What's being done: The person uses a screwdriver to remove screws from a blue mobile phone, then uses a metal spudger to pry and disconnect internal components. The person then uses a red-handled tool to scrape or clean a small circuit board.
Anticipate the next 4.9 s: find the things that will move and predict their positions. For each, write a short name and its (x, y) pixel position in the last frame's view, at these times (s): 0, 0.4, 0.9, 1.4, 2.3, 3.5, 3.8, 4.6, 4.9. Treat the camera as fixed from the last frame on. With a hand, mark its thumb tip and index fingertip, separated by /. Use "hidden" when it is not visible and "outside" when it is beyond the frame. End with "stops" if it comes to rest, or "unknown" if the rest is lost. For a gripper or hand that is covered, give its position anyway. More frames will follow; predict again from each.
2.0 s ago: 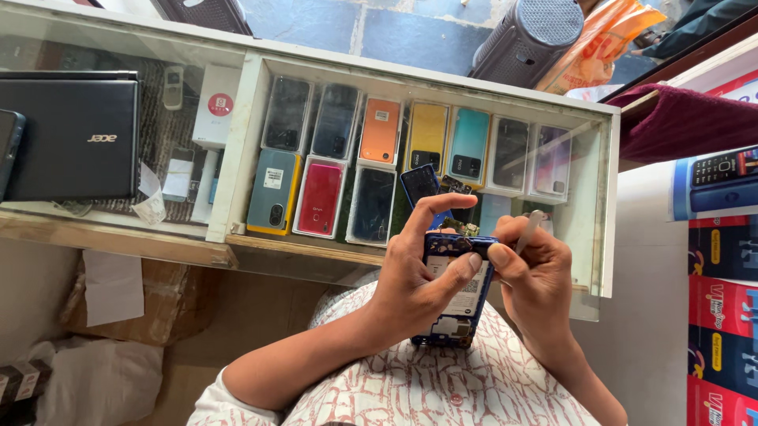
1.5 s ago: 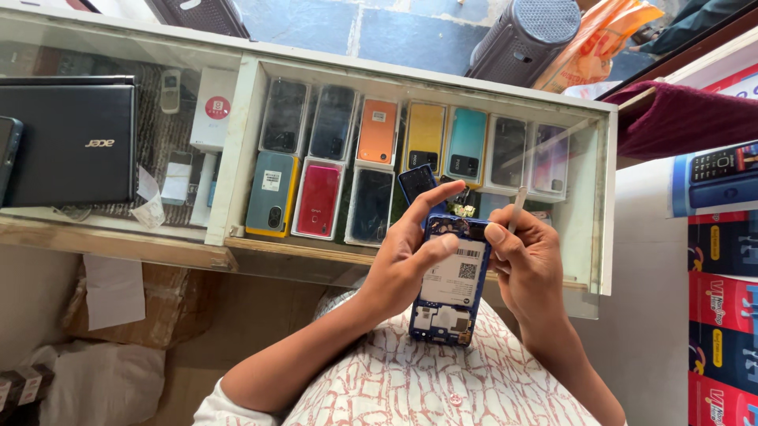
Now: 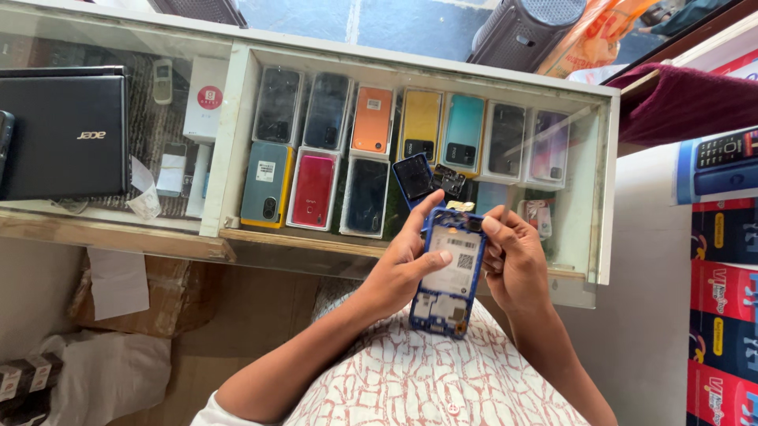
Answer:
blue opened phone frame: (449, 272) (451, 240) (445, 204) (467, 230) (453, 232) (489, 243) (492, 234) (486, 264) (492, 286)
thin metal spudger: (508, 207) (521, 201) (511, 226) (517, 219) (510, 208) stops
left hand: (449, 256)/(441, 194) (428, 238)/(439, 200) (419, 209)/(434, 201) (449, 226)/(456, 205) (441, 222)/(451, 201) (469, 215)/(491, 202) (455, 191)/(506, 188) (455, 224)/(502, 226) (464, 245)/(501, 257)
right hand: (492, 220)/(492, 230) (507, 218)/(502, 225) (494, 248)/(485, 240) (509, 232)/(514, 217) (505, 294)/(504, 291) (543, 205)/(542, 209) (535, 237)/(523, 236) (532, 280)/(532, 272) (561, 262)/(545, 267)

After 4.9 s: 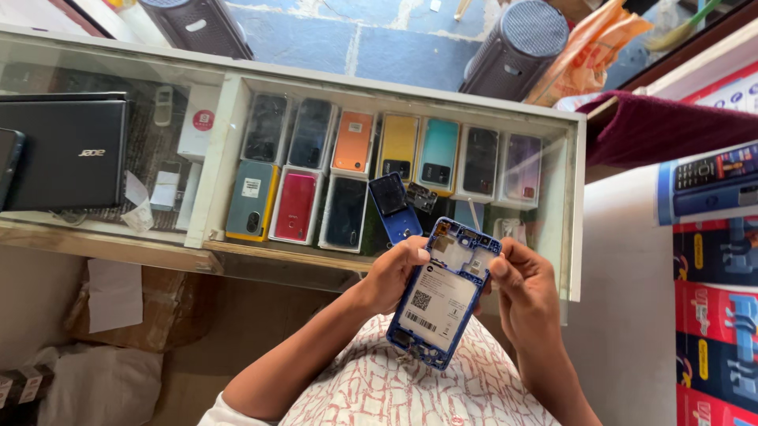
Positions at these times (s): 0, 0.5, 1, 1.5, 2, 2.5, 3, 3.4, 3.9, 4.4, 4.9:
blue opened phone frame: (443, 292) (450, 335) (440, 366) (424, 354) (427, 344) (428, 332) (401, 303) (380, 284) (367, 246) (392, 232) (419, 398)
left hand: (419, 253)/(455, 266) (431, 285)/(463, 306) (427, 307)/(449, 325) (412, 298)/(435, 315) (409, 310)/(451, 330) (410, 301)/(447, 315) (398, 260)/(413, 276) (384, 240)/(397, 267) (308, 186)/(363, 215) (382, 250)/(397, 236) (419, 415)/(462, 387)
right hand: (500, 267)/(491, 274) (519, 305)/(506, 289) (515, 340)/(505, 324) (491, 325)/(482, 307) (486, 308)/(480, 298) (484, 295)/(477, 284) (455, 248)/(438, 265) (433, 254)/(422, 262) (415, 262)/(405, 260) (427, 278)/(421, 272) outside

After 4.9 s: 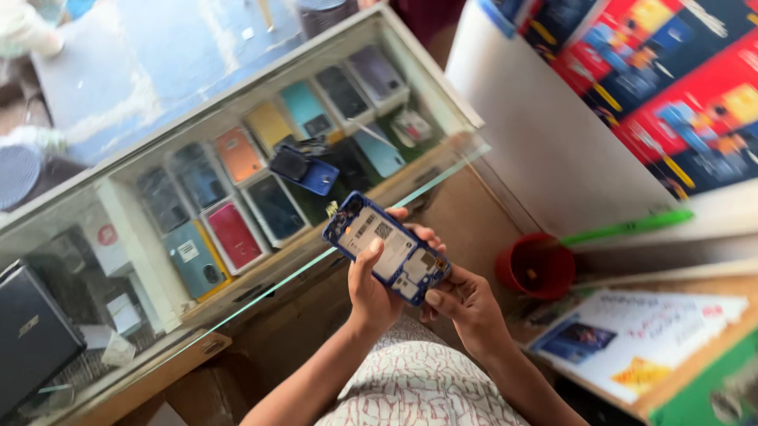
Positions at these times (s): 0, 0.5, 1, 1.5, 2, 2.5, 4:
blue opened phone frame: (386, 248) (518, 372) outside outside outside outside outside
left hand: (376, 243)/(402, 212) (521, 384)/(563, 355) outside outside outside outside outside
right hand: (429, 293)/(419, 279) outside/(543, 406) outside outside outside outside outside

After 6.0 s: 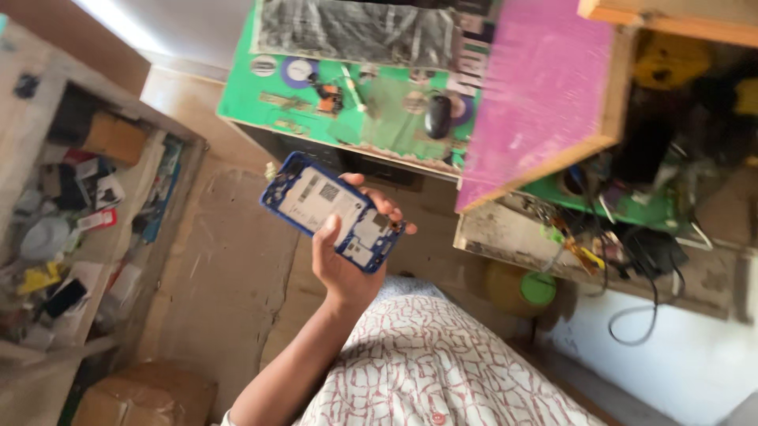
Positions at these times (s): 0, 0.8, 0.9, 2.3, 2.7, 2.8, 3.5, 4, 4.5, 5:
blue opened phone frame: (330, 212) (240, 185) (222, 184) (53, 166) (56, 155) (50, 156) (53, 147) (77, 153) (86, 156) (80, 153)
red-handled brush tool: hidden (386, 221) (325, 199) (131, 160) (112, 142) (120, 145) (168, 109) (147, 153) (157, 154) (142, 150)
left hand: (332, 220)/(358, 179) (255, 192)/(267, 152) (235, 192)/(248, 152) (43, 158)/(80, 140) (31, 148)/(78, 125) (30, 147)/(80, 124) (12, 135)/(76, 118) (44, 141)/(105, 124) (57, 146)/(113, 127) (54, 146)/(111, 126)
right hand: outside/(754, 236) (394, 196)/(383, 195) (327, 187)/(333, 184) (120, 153)/(136, 152) (101, 137)/(123, 139) (106, 139)/(126, 139) (155, 97)/(184, 108) (135, 140)/(156, 145) (145, 144)/(164, 146) (137, 139)/(154, 141)

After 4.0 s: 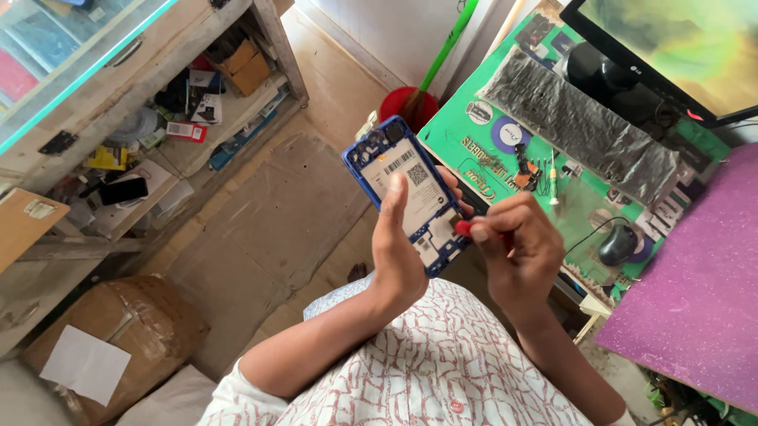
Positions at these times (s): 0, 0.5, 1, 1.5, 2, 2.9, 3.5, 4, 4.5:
blue opened phone frame: (409, 195) (406, 196) (400, 189) (403, 190) (419, 190) (435, 193) (436, 200) (427, 200) (424, 199)
red-handled brush tool: (476, 231) (476, 231) (466, 220) (483, 211) (551, 228) (561, 264) (533, 269) (514, 235) (524, 225)
left hand: (394, 175)/(444, 179) (394, 180)/(441, 178) (388, 176)/(440, 177) (380, 170)/(437, 175) (376, 159)/(448, 170) (381, 151)/(473, 191) (381, 161)/(468, 185) (379, 174)/(461, 185) (383, 183)/(460, 183)
right hand: (475, 216)/(486, 225) (472, 217)/(485, 225) (471, 211)/(484, 220) (502, 199)/(506, 211) (561, 219)/(561, 232) (577, 259)/(576, 256) (538, 259)/(545, 261) (509, 231)/(525, 244) (526, 225)/(541, 237)

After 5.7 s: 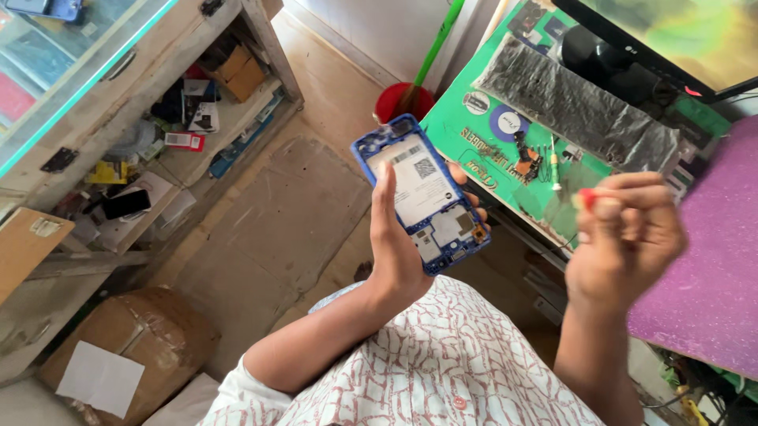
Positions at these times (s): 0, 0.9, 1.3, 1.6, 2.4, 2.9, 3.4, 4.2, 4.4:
blue opened phone frame: (420, 194) (442, 198) (442, 183) (449, 174) (463, 143) (470, 143) (486, 137) stops
red-handled brush tool: (590, 199) (490, 237) (569, 191) (539, 207) (558, 205) (589, 215) (577, 221) (538, 223) (542, 233)
small circuit board with copper shield: (528, 163) (528, 163) (528, 163) (528, 163) (559, 158) (597, 165) (585, 157) (592, 141) (577, 150)
left hand: (382, 167)/(449, 173) (408, 170)/(468, 182) (439, 173)/(467, 172) (450, 166)/(449, 162) (460, 144)/(454, 154) (471, 152)/(462, 165) (513, 183)/(527, 200) (505, 210)/(520, 218) (503, 217)/(518, 223)
right hand: (594, 197)/(597, 211) (500, 226)/(517, 232) (557, 200)/(557, 199) (523, 202)/(538, 199) (527, 177)/(550, 180) (555, 196)/(581, 185) (550, 215)/(571, 179) (562, 196)/(575, 205) (563, 200)/(576, 216)

